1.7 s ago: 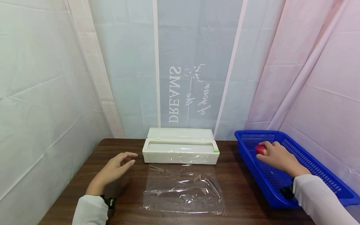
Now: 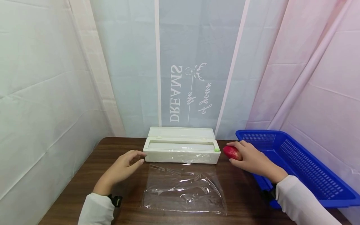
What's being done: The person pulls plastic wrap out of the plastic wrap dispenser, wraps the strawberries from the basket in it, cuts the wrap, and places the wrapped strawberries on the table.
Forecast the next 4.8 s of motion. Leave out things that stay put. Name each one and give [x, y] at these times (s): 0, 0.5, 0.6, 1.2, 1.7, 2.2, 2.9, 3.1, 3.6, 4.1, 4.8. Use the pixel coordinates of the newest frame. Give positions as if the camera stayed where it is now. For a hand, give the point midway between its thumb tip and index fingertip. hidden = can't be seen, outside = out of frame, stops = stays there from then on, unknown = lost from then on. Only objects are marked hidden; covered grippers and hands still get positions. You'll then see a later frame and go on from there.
red strawberry: [232, 153] [223, 155] [222, 156] [214, 161] [210, 160] [205, 164] [197, 172] [195, 174] [190, 179] [188, 181] [186, 193]
left hand: [146, 159] [149, 160] [150, 161] [154, 163] [156, 164] [163, 166] [172, 170] [175, 173] [184, 179] [185, 184] [183, 197]
right hand: [231, 154] [223, 157] [222, 158] [215, 162] [212, 163] [205, 166] [199, 174] [196, 176] [192, 182] [191, 185] [190, 196]

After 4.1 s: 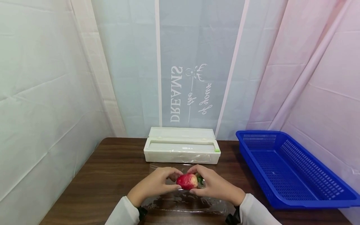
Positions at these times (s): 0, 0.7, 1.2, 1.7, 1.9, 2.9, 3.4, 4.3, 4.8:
red strawberry: [188, 181] [186, 193] [186, 198] stops
clear plastic wrap sheet: [184, 193] [184, 193] [184, 193] [184, 193] [184, 193] [184, 193] [184, 193] [185, 185] [186, 184]
left hand: [185, 185] [183, 197] [182, 203] [182, 203] [181, 203] [170, 203] [171, 213] [171, 213] [172, 207]
right hand: [191, 185] [190, 196] [189, 201] [189, 201] [189, 201] [207, 208] [209, 213] [209, 213] [208, 210]

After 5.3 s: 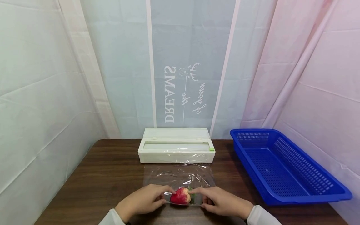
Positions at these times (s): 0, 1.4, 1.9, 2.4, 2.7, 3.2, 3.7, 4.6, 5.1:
red strawberry: [181, 196] [180, 194] [180, 193] [180, 195] [180, 194] [179, 194] [179, 193] [180, 190] [179, 188]
clear plastic wrap sheet: [179, 184] [178, 180] [178, 180] [179, 181] [180, 180] [180, 179] [179, 178] stops
left hand: [173, 200] [171, 192] [169, 196] [171, 187] [179, 193] [180, 194] [181, 197] [178, 193] [178, 192]
right hand: [198, 201] [194, 190] [196, 193] [197, 188] [190, 187] [184, 195] [183, 195] [184, 188] [184, 184]

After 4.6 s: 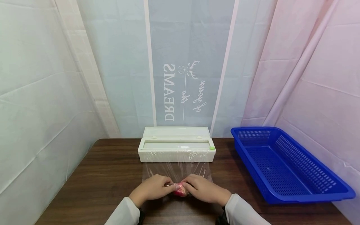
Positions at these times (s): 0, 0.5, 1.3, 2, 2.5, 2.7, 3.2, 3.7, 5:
red strawberry: [180, 189] [179, 187] [178, 184] [177, 180] [177, 179] stops
clear plastic wrap sheet: [178, 176] [177, 176] [176, 175] [177, 173] [177, 172] [177, 172] [179, 172] [177, 172] [172, 173]
left hand: [178, 193] [178, 191] [173, 185] [178, 182] [180, 181] [180, 180] [181, 178] [179, 177] [148, 149]
right hand: [184, 188] [184, 183] [181, 186] [181, 178] [181, 175] [182, 174] [184, 173] [179, 175] [179, 177]

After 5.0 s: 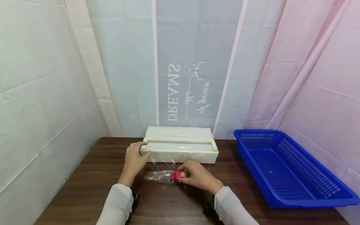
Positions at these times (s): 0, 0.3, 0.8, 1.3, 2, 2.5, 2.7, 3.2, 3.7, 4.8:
green slide cutter: [215, 149] [215, 149] [215, 149] [215, 149] [215, 149] [215, 150] [216, 150] [214, 150] [213, 150] [207, 149]
right hand: [181, 178] [181, 178] [180, 177] [185, 166] [212, 149] [214, 151] [214, 152] [215, 153] [214, 154] [211, 153]

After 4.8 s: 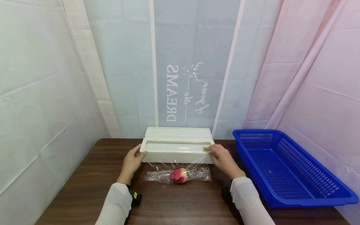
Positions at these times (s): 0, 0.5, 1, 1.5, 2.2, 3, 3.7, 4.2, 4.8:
green slide cutter: [206, 149] [203, 149] [201, 149] [201, 150] [201, 150] [200, 150] [195, 150] [193, 150] [191, 150]
right hand: [210, 153] [208, 153] [206, 153] [202, 153] [202, 153] [201, 153] [199, 153] [197, 153] [196, 153]

